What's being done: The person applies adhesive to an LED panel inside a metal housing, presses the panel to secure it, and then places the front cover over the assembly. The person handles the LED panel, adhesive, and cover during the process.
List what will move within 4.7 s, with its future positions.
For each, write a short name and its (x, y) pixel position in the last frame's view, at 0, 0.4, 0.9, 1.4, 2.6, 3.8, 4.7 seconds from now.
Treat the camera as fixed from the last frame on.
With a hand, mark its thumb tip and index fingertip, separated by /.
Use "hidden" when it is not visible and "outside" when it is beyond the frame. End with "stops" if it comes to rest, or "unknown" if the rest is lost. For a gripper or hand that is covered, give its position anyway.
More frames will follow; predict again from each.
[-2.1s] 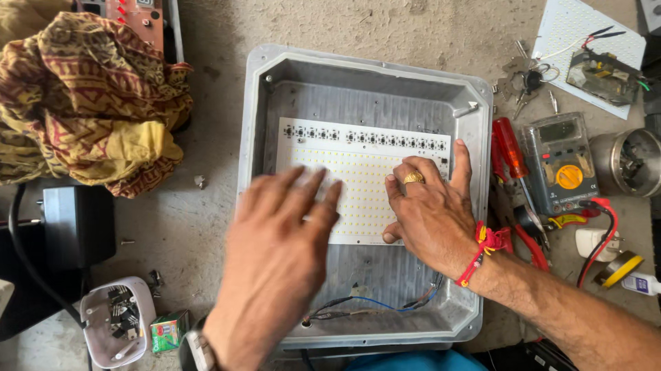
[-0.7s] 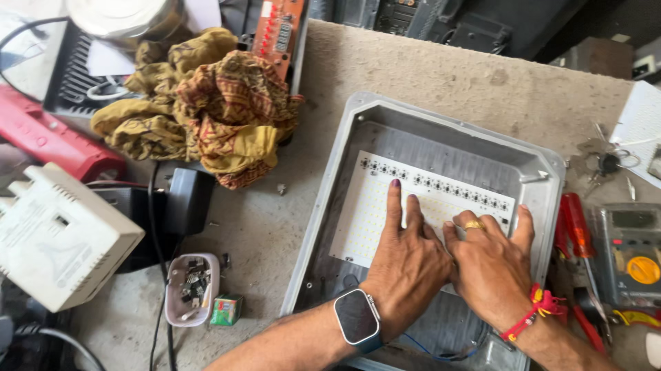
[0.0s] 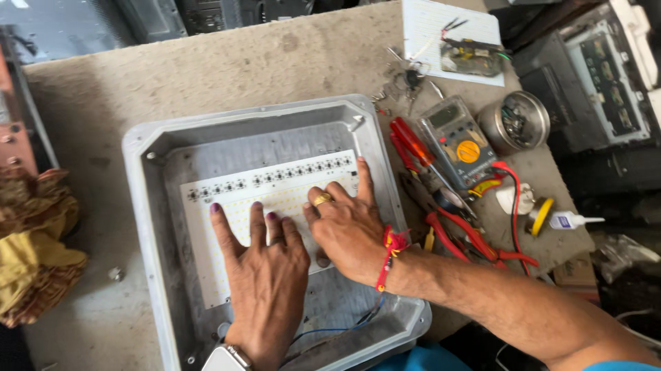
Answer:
left hand: (284, 252)/(280, 220) (283, 251)/(278, 216) (294, 247)/(278, 223) (309, 255)/(279, 220) (310, 264)/(278, 228) (288, 267)/(280, 210) (304, 254)/(305, 204)
right hand: (316, 222)/(312, 211) (319, 222)/(313, 209) (317, 226)/(309, 207) (320, 240)/(307, 208) (322, 263)/(307, 220) (349, 241)/(331, 182) (347, 213)/(339, 179)

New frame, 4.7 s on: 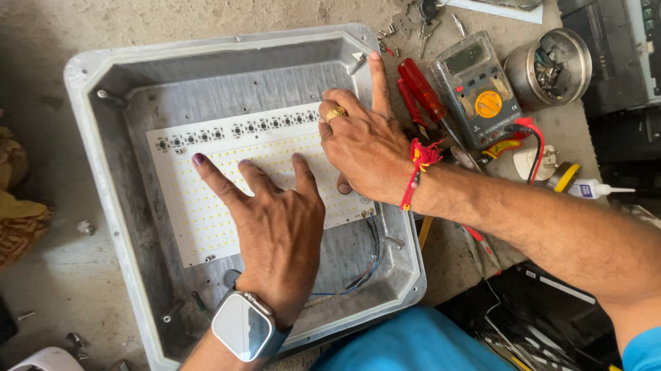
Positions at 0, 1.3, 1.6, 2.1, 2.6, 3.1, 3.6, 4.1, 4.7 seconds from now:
left hand: (293, 208)/(293, 153) (311, 210)/(293, 176) (321, 210)/(285, 184) (304, 215)/(286, 172) (291, 219)/(287, 169) (294, 210)/(288, 165) (292, 207)/(286, 161) (298, 205)/(287, 164) (294, 198)/(287, 157)
right hand: (345, 165)/(335, 125) (335, 172)/(311, 136) (341, 187)/(320, 135) (341, 191)/(330, 123) (380, 173)/(416, 115) (356, 163)/(378, 113) (355, 189)/(404, 84) (350, 189)/(407, 83) (349, 186)/(404, 83)

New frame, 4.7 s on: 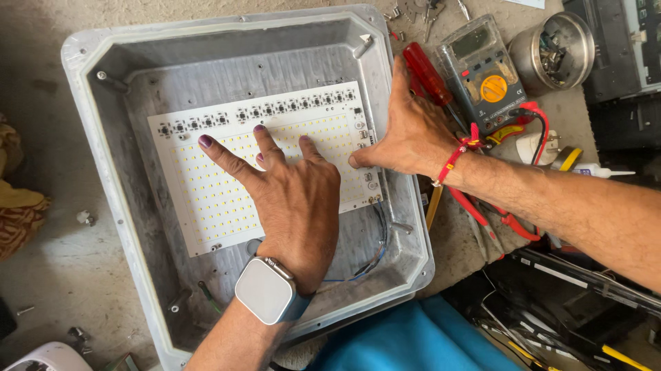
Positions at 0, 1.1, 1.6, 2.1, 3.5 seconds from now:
metal-framed chair with floral cushion: hidden (599, 366) (599, 366) (530, 359) hidden
right hand: (357, 165)/(410, 60) outside/(498, 365) (466, 319)/(470, 320) (439, 319)/(437, 316) (477, 287)/(475, 285)

